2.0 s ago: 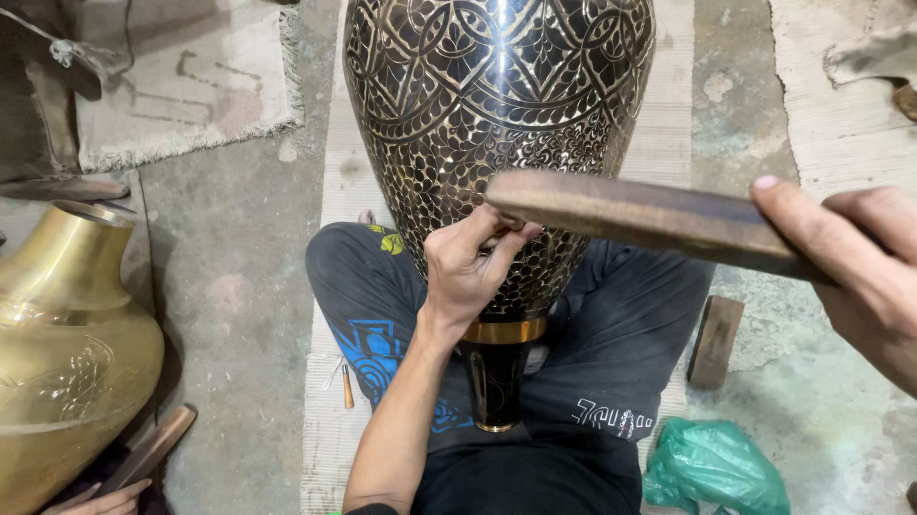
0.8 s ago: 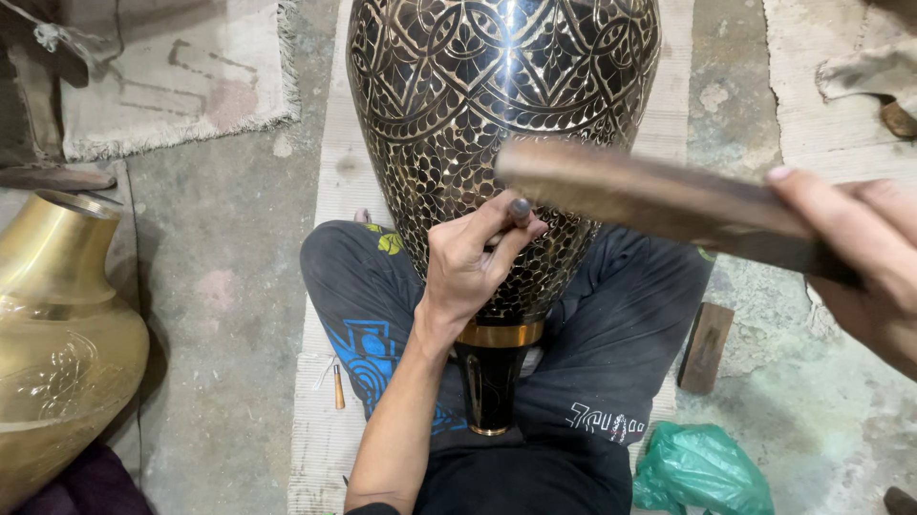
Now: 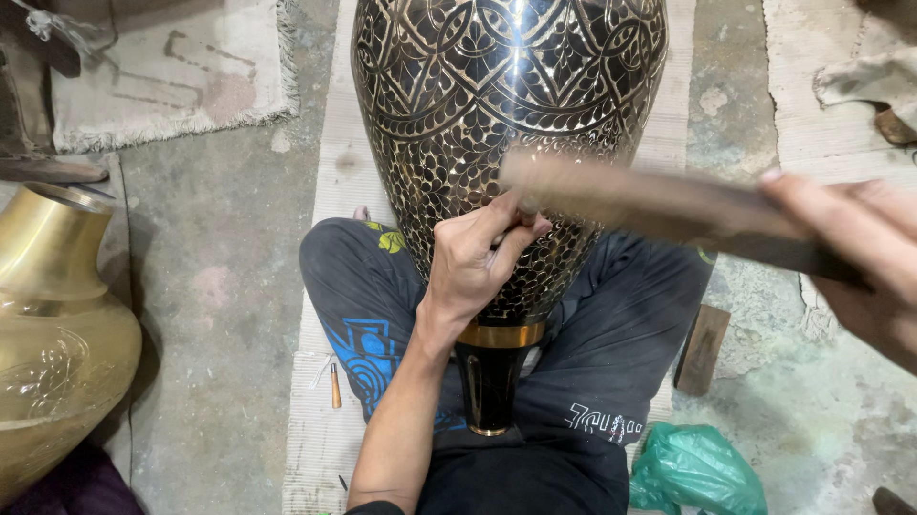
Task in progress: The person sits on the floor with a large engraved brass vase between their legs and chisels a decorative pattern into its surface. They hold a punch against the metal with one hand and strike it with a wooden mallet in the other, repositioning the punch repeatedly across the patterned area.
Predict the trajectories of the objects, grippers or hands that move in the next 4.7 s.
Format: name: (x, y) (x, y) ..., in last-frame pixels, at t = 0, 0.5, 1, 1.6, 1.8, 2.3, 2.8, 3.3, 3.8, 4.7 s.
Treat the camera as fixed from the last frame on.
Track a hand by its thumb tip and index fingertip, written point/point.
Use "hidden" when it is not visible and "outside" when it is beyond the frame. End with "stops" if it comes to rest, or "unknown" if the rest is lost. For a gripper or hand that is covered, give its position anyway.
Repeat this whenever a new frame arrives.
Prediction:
flat wooden mallet: (685, 212) (684, 202) (693, 223) (706, 198) (715, 189) (696, 209) (693, 213) (739, 181) (704, 209) (722, 210)
orange-handled engraving punch: (521, 213) (527, 217) (532, 223) (529, 201) (532, 206) (541, 203) (541, 209) (545, 201) (547, 205) (567, 189)
left hand: (539, 224)/(533, 198) (543, 224)/(538, 201) (541, 227)/(537, 203) (539, 220)/(538, 176) (541, 223)/(540, 191) (549, 221)/(549, 188) (550, 226)/(545, 202) (549, 224)/(550, 197) (552, 221)/(553, 194) (566, 213)/(585, 170)
right hand: (813, 251)/(777, 181) (816, 238)/(789, 161) (826, 256)/(793, 182) (803, 265)/(787, 189) (810, 260)/(809, 187) (800, 276)/(779, 197) (806, 264)/(798, 191) (814, 260)/(805, 183) (821, 264)/(803, 181) (769, 291)/(776, 229)

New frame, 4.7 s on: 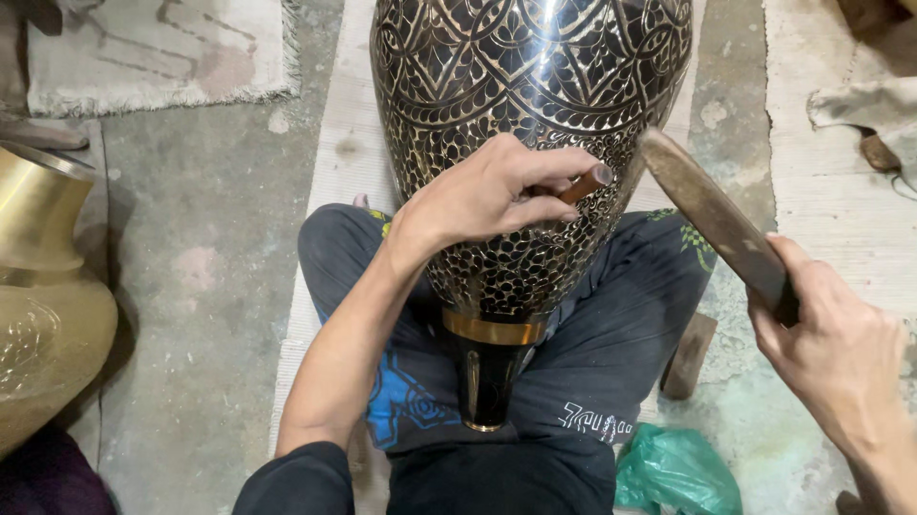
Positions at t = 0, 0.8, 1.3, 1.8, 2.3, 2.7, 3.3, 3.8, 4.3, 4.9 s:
flat wooden mallet: (721, 219) (712, 252) (735, 254) (782, 243) (754, 260) (769, 263) (740, 267) (679, 265) (747, 279) (680, 252)
orange-handled engraving punch: (579, 187) (595, 200) (597, 204) (601, 204) (606, 203) (607, 202) (604, 205) (607, 201) (603, 212) (602, 206)
left hand: (575, 211)/(599, 169) (585, 226)/(619, 183) (588, 231)/(619, 187) (590, 232)/(624, 189) (595, 227)/(631, 186) (596, 229)/(642, 187) (591, 229)/(632, 191) (587, 229)/(631, 190) (585, 235)/(624, 203) (584, 232)/(627, 194)
right hand: (761, 300)/(773, 240) (730, 330)/(746, 273) (750, 321)/(803, 281) (751, 324)/(789, 269) (745, 318)/(791, 278) (744, 319)/(787, 284) (752, 311)/(802, 271) (676, 335)/(714, 284) (710, 325)/(760, 313) (689, 321)/(721, 269)

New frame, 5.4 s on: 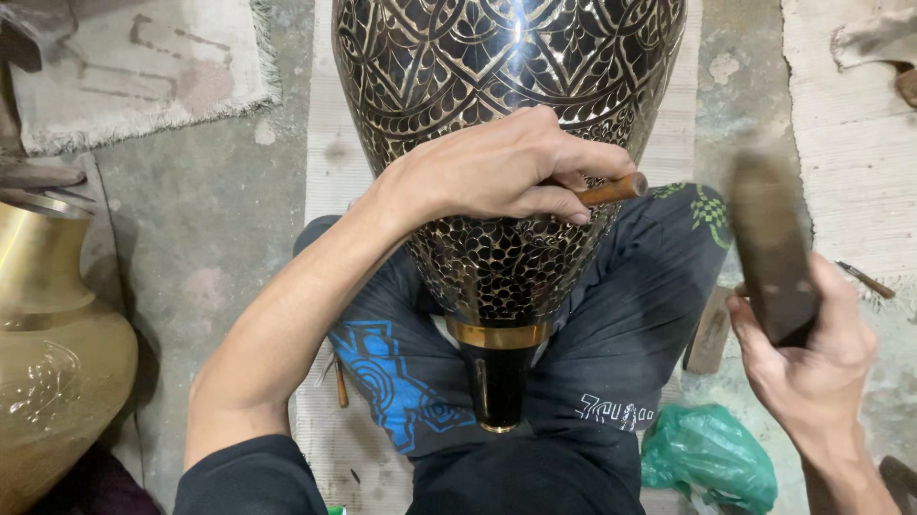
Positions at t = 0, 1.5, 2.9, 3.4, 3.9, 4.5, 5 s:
flat wooden mallet: (774, 240) (715, 240) (729, 286) (786, 253) (692, 264) (779, 251) (750, 267)
orange-handled engraving punch: (606, 192) (603, 193) (606, 212) (609, 199) stops
left hand: (593, 222)/(632, 175) (593, 218)/(637, 178) (574, 230)/(637, 204) (588, 225)/(633, 190) (592, 223)/(640, 188) stops
right hand: (731, 297)/(780, 272) (741, 293)/(783, 258) (692, 315)/(744, 294) (687, 303)/(744, 280) (698, 308)/(742, 278) (699, 305)/(745, 284) (698, 308)/(751, 285)

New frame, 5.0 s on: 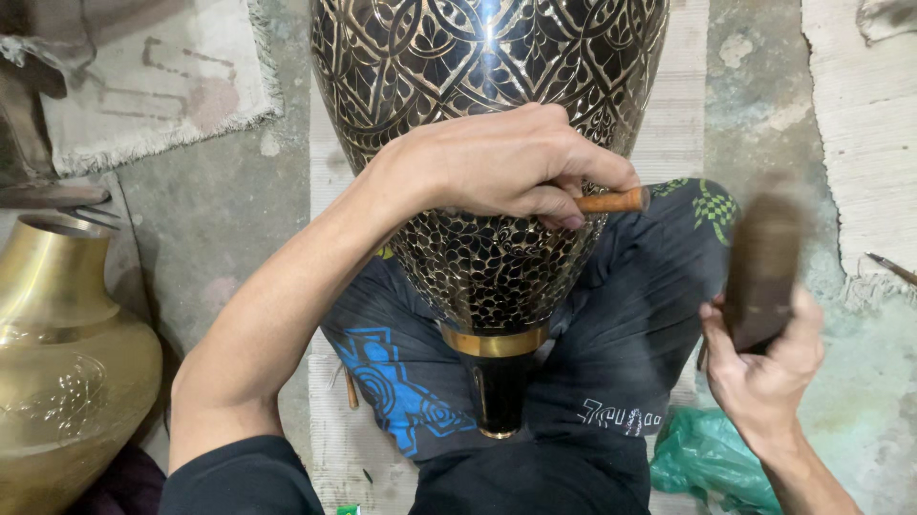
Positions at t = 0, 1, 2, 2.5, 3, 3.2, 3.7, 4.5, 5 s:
flat wooden mallet: (764, 265) (664, 241) (785, 222) (718, 246) (835, 211) (815, 214) (716, 237) (723, 239) (673, 193)
orange-handled engraving punch: (605, 203) (565, 213) (581, 211) (582, 212) (585, 211) (585, 210) (587, 204) (559, 189) (527, 211)
left hand: (587, 225)/(632, 195) (560, 242)/(586, 195) (572, 238)/(600, 194) (572, 236)/(609, 187) (573, 241)/(613, 197) (577, 240)/(611, 197) (575, 231)/(609, 183) (565, 217)/(576, 178) (548, 220)/(534, 195)
right hand: (710, 307)/(765, 283) (679, 311)/(699, 247) (756, 304)/(781, 240) (757, 301)/(792, 235) (759, 293)/(814, 241) (760, 300)/(807, 240) (771, 307)/(794, 245) (727, 310)/(761, 244) (765, 263)/(753, 189)

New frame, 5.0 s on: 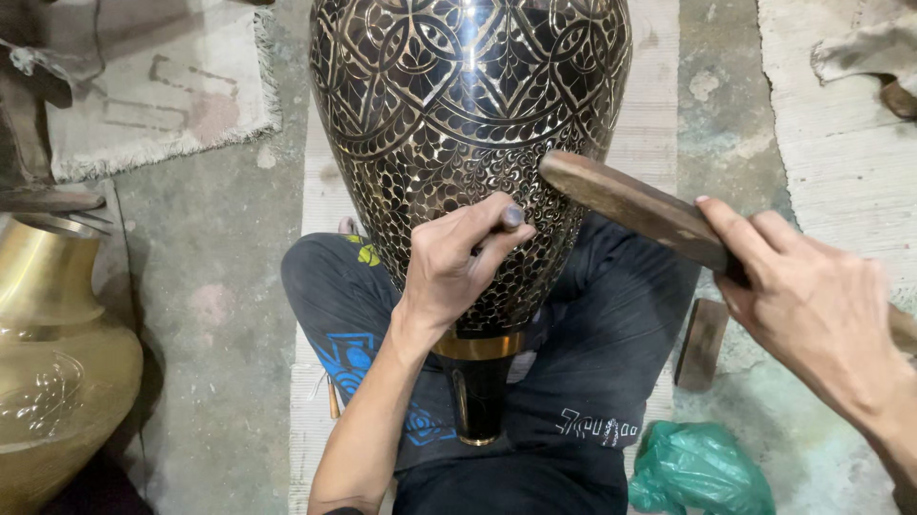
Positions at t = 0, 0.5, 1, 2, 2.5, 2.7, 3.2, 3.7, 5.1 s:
flat wooden mallet: (645, 210) (662, 221) (677, 224) (675, 221) (706, 183) (669, 192) (721, 176) (668, 179) (616, 205)
orange-handled engraving punch: (506, 222) (510, 226) (511, 231) (514, 225) (520, 218) (499, 221) (513, 217) (486, 203) (467, 240)
left hand: (526, 231)/(512, 206) (525, 232)/(515, 199) (523, 235)/(517, 195) (529, 229)/(524, 204) (525, 230)/(522, 203) (525, 224)/(512, 202) (531, 227)/(517, 197) (512, 211)/(496, 183) (508, 218)/(490, 213)
right hand: (731, 278)/(717, 208) (788, 257)/(753, 188) (801, 261)/(785, 180) (784, 262)/(756, 179) (787, 254)/(763, 167) (779, 253)/(741, 174) (788, 242)/(781, 157) (770, 233)/(739, 161) (766, 214)/(709, 150)

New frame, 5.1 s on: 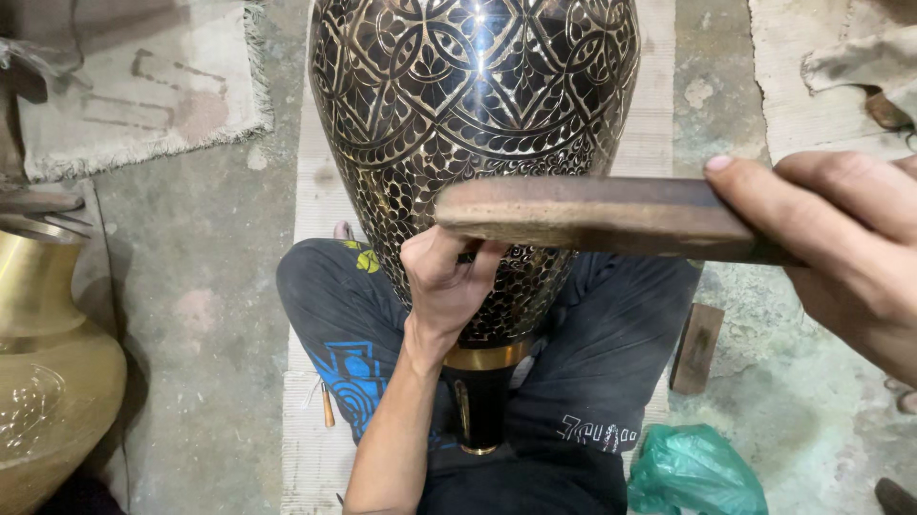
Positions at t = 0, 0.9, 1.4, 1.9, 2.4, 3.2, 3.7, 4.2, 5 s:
flat wooden mallet: (623, 216) (633, 185) (627, 207) (639, 208) (683, 182) (676, 212) (693, 207) (750, 166) (713, 176)
orange-handled engraving punch: (470, 248) (485, 223) (479, 240) (477, 242) (533, 190) (524, 204) (529, 199) (535, 193) (532, 190)
left hand: (510, 226)/(493, 220) (505, 222)/(493, 222) (509, 221)/(502, 213) (513, 223)/(502, 219) (541, 212)/(535, 170) (539, 215)/(533, 177) (542, 214)/(538, 177) (539, 213)/(538, 182) (539, 212)/(536, 185)
right hand: (772, 227)/(720, 165) (752, 220)/(722, 144) (769, 204)/(723, 144) (775, 221)/(730, 152) (757, 242)/(747, 165) (788, 242)/(784, 165) (790, 247)/(779, 162) (782, 256)/(776, 175) (796, 240)/(773, 169)

